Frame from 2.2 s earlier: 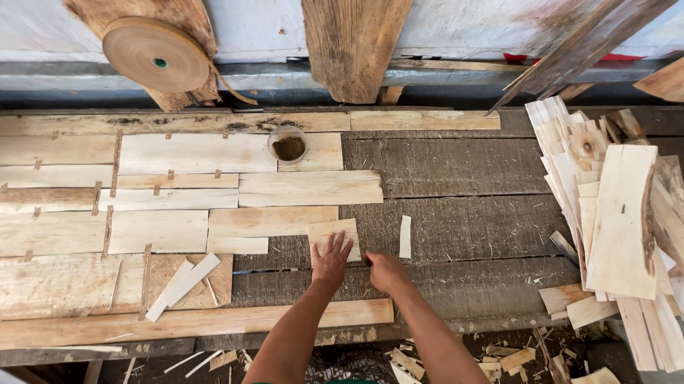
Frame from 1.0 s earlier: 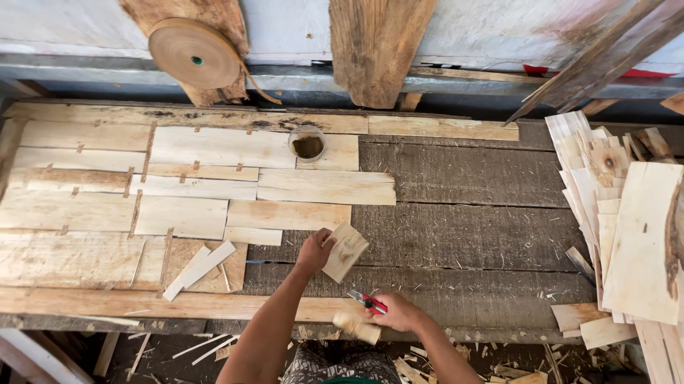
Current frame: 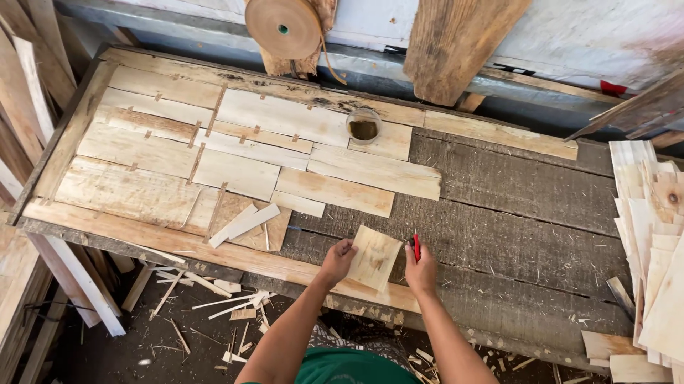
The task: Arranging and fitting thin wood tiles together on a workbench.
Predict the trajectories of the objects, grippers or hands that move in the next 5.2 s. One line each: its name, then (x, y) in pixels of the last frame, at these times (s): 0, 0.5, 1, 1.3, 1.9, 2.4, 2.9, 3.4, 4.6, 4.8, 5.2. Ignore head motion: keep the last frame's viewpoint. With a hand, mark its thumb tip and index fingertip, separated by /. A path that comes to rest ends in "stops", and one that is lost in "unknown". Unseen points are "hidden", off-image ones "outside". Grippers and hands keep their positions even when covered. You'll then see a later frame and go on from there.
square wood veneer tile: (373, 258) (323, 245) (312, 238) (315, 236) (311, 235) (310, 242) (310, 239) stops
red utility knife: (416, 247) (355, 243) (342, 241) (348, 246) (356, 248) (342, 243) (343, 241) (337, 239) stops
left hand: (357, 247)/(361, 246) (308, 237)/(313, 234) (294, 241)/(294, 240) (303, 252)/(306, 252) (293, 235)/(299, 235) (291, 236)/(291, 229) (282, 238)/(285, 228) (286, 247)/(291, 229) (286, 247)/(293, 228) (287, 247)/(293, 229) (288, 236)/(294, 223)
right hand: (407, 244)/(412, 242) (342, 251)/(346, 248) (332, 245)/(335, 247) (334, 248)/(338, 246) (341, 245)/(344, 248) (329, 248)/(333, 247) stops

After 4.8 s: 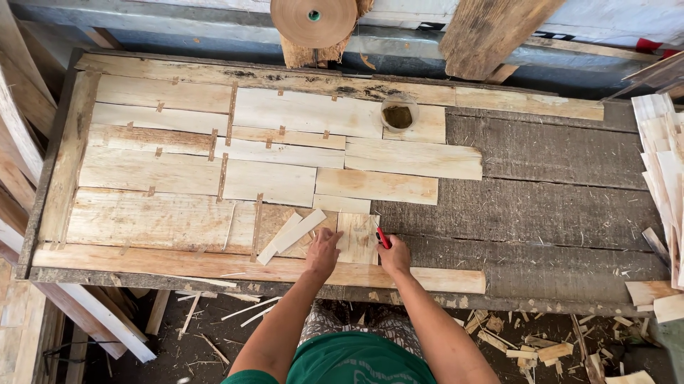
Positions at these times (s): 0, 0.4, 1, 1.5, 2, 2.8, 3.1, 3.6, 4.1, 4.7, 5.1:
red utility knife: (383, 238) (386, 236) (385, 238) (384, 237) (382, 238) (381, 226) (377, 227) (376, 226) (378, 226) (374, 218) (371, 217)
left hand: (339, 252)/(341, 232) (341, 241)/(345, 226) (342, 248)/(345, 224) (341, 246)/(349, 218) (347, 243)/(361, 219) stops
right hand: (376, 244)/(382, 240) (378, 243)/(383, 240) (375, 244)/(382, 241) (375, 243)/(380, 240) (375, 245)/(379, 241) (378, 231)/(381, 219) (378, 232)/(377, 218) (377, 232)/(378, 219) (379, 232)/(379, 217) (380, 218)/(372, 213) (379, 218)/(370, 213)

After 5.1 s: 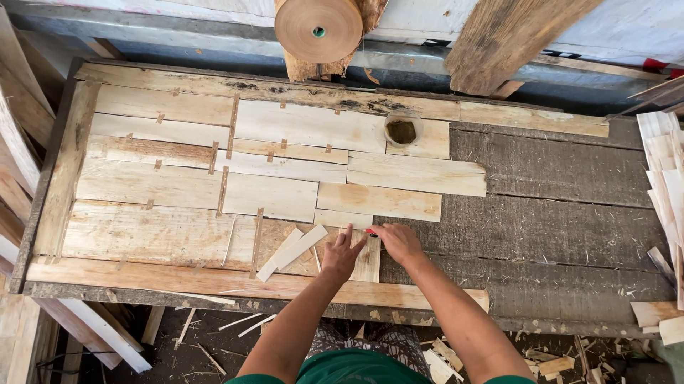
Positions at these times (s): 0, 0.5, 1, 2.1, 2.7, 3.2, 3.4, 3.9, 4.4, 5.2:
red utility knife: (373, 233) (388, 232) (372, 231) (383, 247) (376, 246) (375, 246) (374, 247) (378, 248) (379, 239) (378, 238)
left hand: (347, 260)/(365, 235) (347, 260)/(364, 236) (347, 258)/(363, 235) (344, 256)/(362, 235) (346, 256)/(363, 235) (345, 257)/(363, 235) (345, 257)/(364, 235) (346, 267)/(359, 234) (345, 267)/(357, 236) (330, 246)/(356, 232)
right hand: (382, 234)/(372, 229) (399, 230)/(392, 230) (386, 229)/(371, 224) (383, 255)/(389, 231) (376, 258)/(382, 234) (374, 259)/(381, 236) (374, 258)/(380, 235) (379, 257)/(383, 235) (381, 248)/(384, 231) (379, 246)/(384, 229)

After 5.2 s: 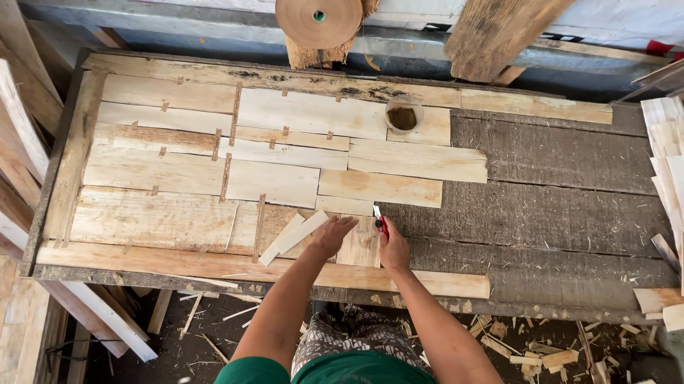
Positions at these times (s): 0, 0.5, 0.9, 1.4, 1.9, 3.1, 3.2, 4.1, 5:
red utility knife: (381, 224) (382, 226) (388, 237) (376, 237) (373, 235) (371, 237) (371, 238) (372, 245) (372, 255)
left hand: (333, 233)/(358, 220) (357, 260)/(365, 225) (356, 257)/(363, 224) (349, 252)/(361, 226) (351, 250)/(362, 225) (356, 256)/(363, 224) (354, 256)/(363, 224) (350, 248)/(362, 225) (351, 249)/(362, 226)
right hand: (381, 232)/(386, 216) (382, 232)/(387, 217) (385, 239)/(392, 223) (375, 246)/(382, 225) (374, 247)/(380, 225) (373, 246)/(378, 227) (373, 246)/(378, 227) (373, 256)/(378, 235) (370, 265)/(378, 245)

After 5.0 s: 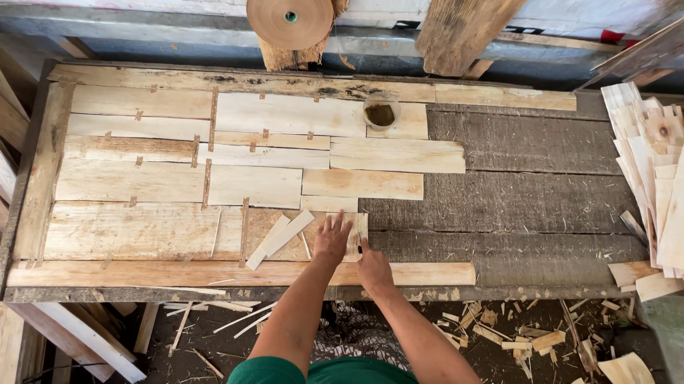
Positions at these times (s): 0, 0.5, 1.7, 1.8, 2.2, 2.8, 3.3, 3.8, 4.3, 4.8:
red utility knife: (360, 249) (361, 259) (368, 260) (372, 258) (366, 249) (361, 240) (359, 241) (358, 247) (358, 253) (359, 259)
narrow pale veneer offcut: hidden hidden (364, 236) (366, 236) (381, 233) stops
right hand: (359, 259)/(366, 238) (361, 269)/(367, 248) (368, 264)/(369, 246) (372, 264)/(374, 249) (367, 254)/(371, 235) (363, 248)/(368, 229) (361, 252)/(366, 231) (358, 260)/(366, 236) (357, 265)/(366, 242) (358, 271)/(366, 248)

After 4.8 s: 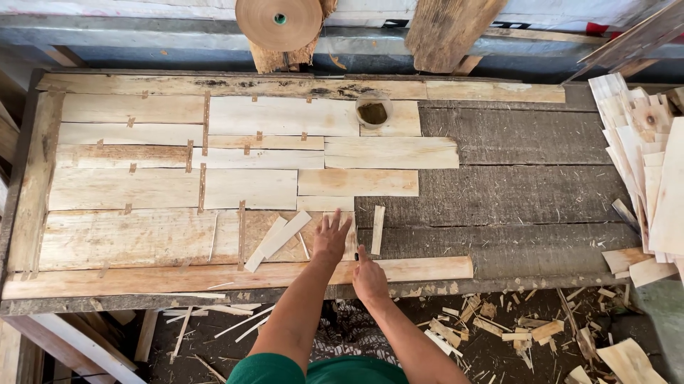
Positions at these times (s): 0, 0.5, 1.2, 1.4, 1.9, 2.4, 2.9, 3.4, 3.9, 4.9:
right hand: (357, 268)/(364, 245) (359, 275)/(366, 253) (368, 259)/(370, 241) (363, 254)/(366, 236) (360, 253)/(364, 236) (360, 254)/(364, 236) (357, 263)/(362, 242) (359, 271)/(365, 250) (362, 277)/(365, 256) (362, 263)/(366, 245)

